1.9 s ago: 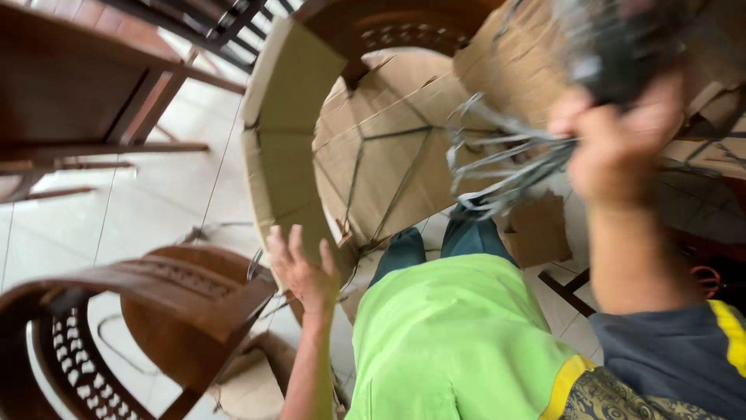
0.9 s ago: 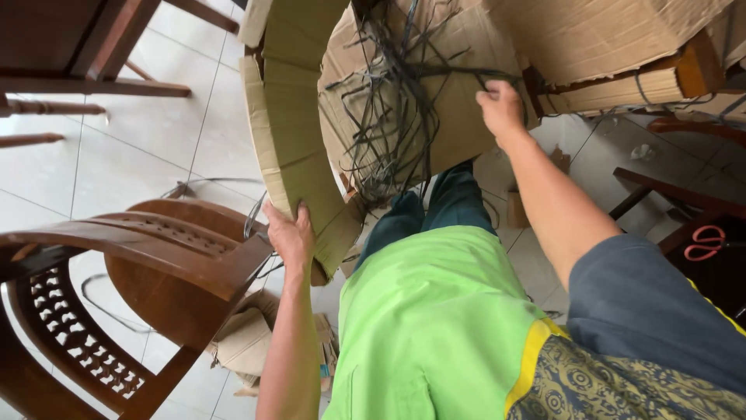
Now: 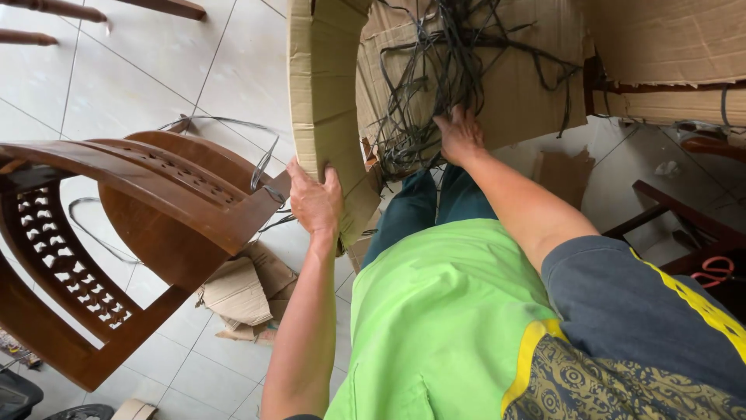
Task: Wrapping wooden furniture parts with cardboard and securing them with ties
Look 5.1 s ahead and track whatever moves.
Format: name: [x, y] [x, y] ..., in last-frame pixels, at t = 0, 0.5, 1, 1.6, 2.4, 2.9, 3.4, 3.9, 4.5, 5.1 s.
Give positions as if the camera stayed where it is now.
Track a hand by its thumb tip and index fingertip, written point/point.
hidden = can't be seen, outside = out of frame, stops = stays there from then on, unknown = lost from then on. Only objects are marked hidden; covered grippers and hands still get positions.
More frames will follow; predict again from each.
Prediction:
gray plastic tie strip: hidden hidden [455, 60] [526, 14] [605, 151] [353, 178] [377, 182] [356, 183] [369, 188] [367, 195]
left hand: [324, 169]/[298, 160] [328, 169]/[299, 160] [332, 173]/[302, 163] [332, 174]/[304, 166] [322, 194]/[295, 174] [350, 163]/[369, 188] [361, 195]/[363, 195] [358, 190]/[362, 182] [373, 199]/[371, 199] [374, 204]/[372, 201]
right hand: [444, 146]/[438, 123] [475, 62]/[469, 64] [446, 68]/[452, 59] outside [639, 115]/[631, 118] [382, 200]/[377, 193] [396, 166]/[399, 181] [367, 200]/[353, 169] [375, 194]/[374, 191] [371, 195]/[371, 192]

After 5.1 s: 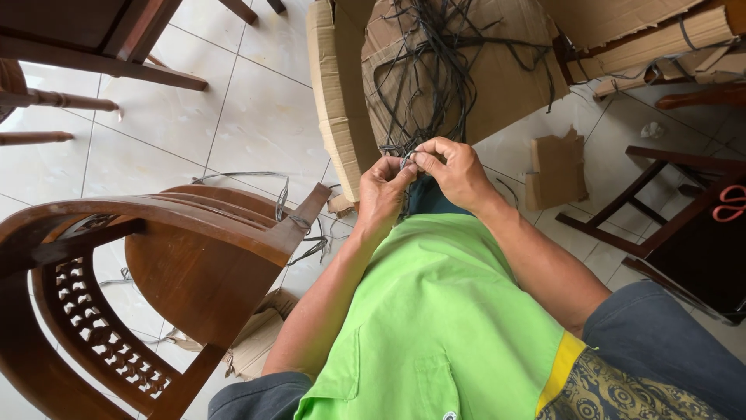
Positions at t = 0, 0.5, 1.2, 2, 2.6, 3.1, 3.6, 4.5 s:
gray plastic tie strip: [409, 159] [408, 159] [407, 160] [418, 175] [412, 180] [424, 187] [432, 188] [418, 179]
left hand: [418, 165]/[415, 166] [406, 163]/[409, 164] [407, 162]/[410, 155] [416, 183]/[417, 179] [413, 180]/[417, 182] [418, 193]/[423, 190] [422, 197]/[426, 196] [409, 192]/[416, 192]
right hand: [415, 155]/[413, 155] [411, 156]/[408, 155] [416, 148]/[410, 147] [420, 154]/[420, 156] [411, 178]/[407, 174] [428, 180]/[429, 180] [447, 175]/[454, 182] [454, 142]/[421, 151]

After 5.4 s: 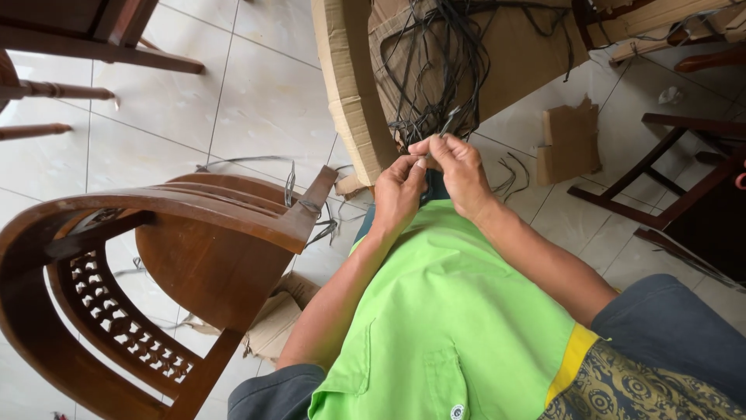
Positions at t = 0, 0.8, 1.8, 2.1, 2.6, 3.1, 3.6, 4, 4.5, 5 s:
gray plastic tie strip: [425, 155] hidden [394, 153] [368, 160] [362, 164] [370, 163] [370, 172] [369, 167] [373, 169] [380, 169]
left hand: [421, 162]/[428, 160] [371, 139]/[374, 137] [352, 169]/[358, 168] [369, 161]/[376, 156] [355, 166]/[368, 173] [367, 157]/[375, 167] [356, 155]/[359, 148] [372, 171]/[369, 170] [356, 177]/[353, 180] [354, 180]/[350, 186]
right hand: [432, 133]/[416, 141] [384, 118]/[384, 125] [427, 160]/[412, 157] [386, 171]/[375, 169] [364, 172]/[364, 160] [381, 167]/[374, 161] [378, 166]/[383, 171] [374, 163]/[382, 166] [397, 156]/[413, 161] [411, 148]/[422, 161]

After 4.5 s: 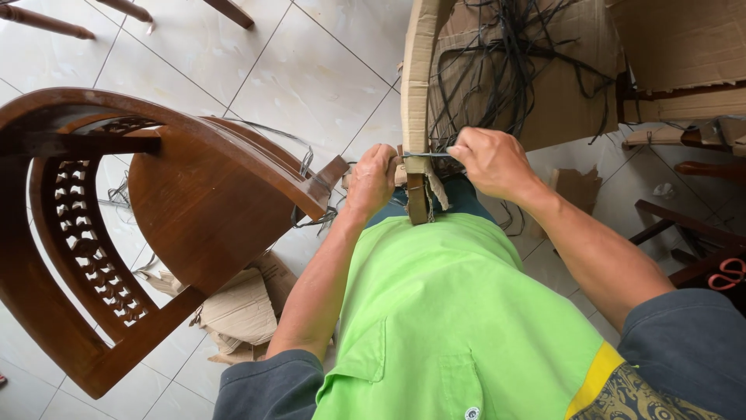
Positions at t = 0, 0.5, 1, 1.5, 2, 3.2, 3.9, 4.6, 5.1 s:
left hand: [398, 158]/[393, 160] [393, 161]/[387, 166] [416, 148]/[419, 152] [411, 157]/[415, 150] [416, 159]/[415, 151] [420, 156]/[421, 157] [411, 153]/[418, 151] [409, 159]/[397, 130] [408, 161]/[410, 130]
right hand: [450, 147]/[463, 157] [461, 145]/[467, 161] [455, 162]/[460, 174] [416, 141]/[420, 154] [457, 157]/[457, 165] [414, 141]/[413, 153] [421, 143]/[421, 143] [416, 156]/[415, 152] [421, 153]/[423, 159]

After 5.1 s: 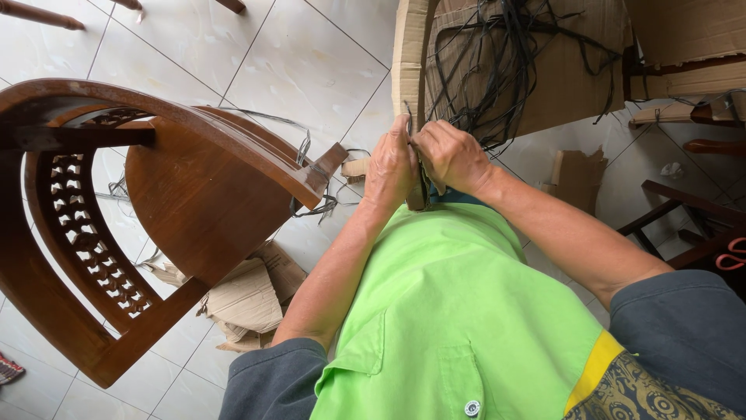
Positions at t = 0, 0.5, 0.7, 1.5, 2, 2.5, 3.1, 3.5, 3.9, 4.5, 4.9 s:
left hand: [405, 148]/[406, 116] [405, 148]/[392, 124] [403, 144]/[402, 141] [405, 150]/[408, 143] [405, 146]/[406, 143] [410, 148]/[408, 148] [404, 157]/[402, 159] [400, 165]/[400, 166] [420, 106]/[389, 78] [420, 31]/[400, 17] [420, 31]/[400, 20]
right hand: [418, 139]/[420, 145] [412, 135]/[413, 145] [413, 139]/[416, 146] [416, 138]/[419, 148] [416, 136]/[419, 147] [414, 140]/[416, 147] [426, 125]/[435, 138] [449, 137]/[444, 139] [452, 152]/[442, 144] [488, 96]/[482, 95] [469, 44]/[467, 57]

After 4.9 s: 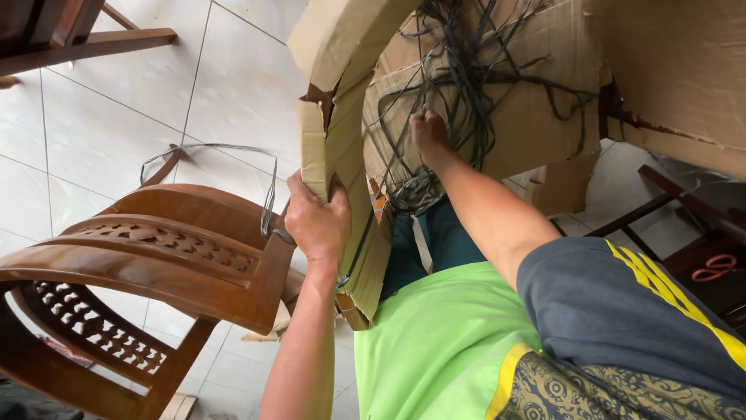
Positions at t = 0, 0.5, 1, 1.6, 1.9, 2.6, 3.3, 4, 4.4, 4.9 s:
gray plastic tie strip: [424, 111] [402, 201] [375, 213] [375, 313] [389, 318] [377, 161] [297, 155] [295, 240] [320, 221] [325, 226]
left hand: [334, 181]/[309, 176] [362, 207]/[348, 185] [368, 243]/[389, 249] [376, 309]/[389, 316] [372, 315]/[381, 308] [336, 169]/[342, 165] [214, 163]/[227, 160] [361, 246]/[363, 241] [316, 230]/[312, 202] [327, 218]/[331, 218]
right hand: [412, 117]/[414, 124] [405, 226]/[403, 227] [418, 271]/[408, 247] [381, 292]/[370, 295] [404, 279]/[391, 286] [372, 151]/[371, 155] [440, 153]/[441, 165] [334, 247]/[333, 252] [322, 215]/[325, 228] [326, 245]/[339, 246]

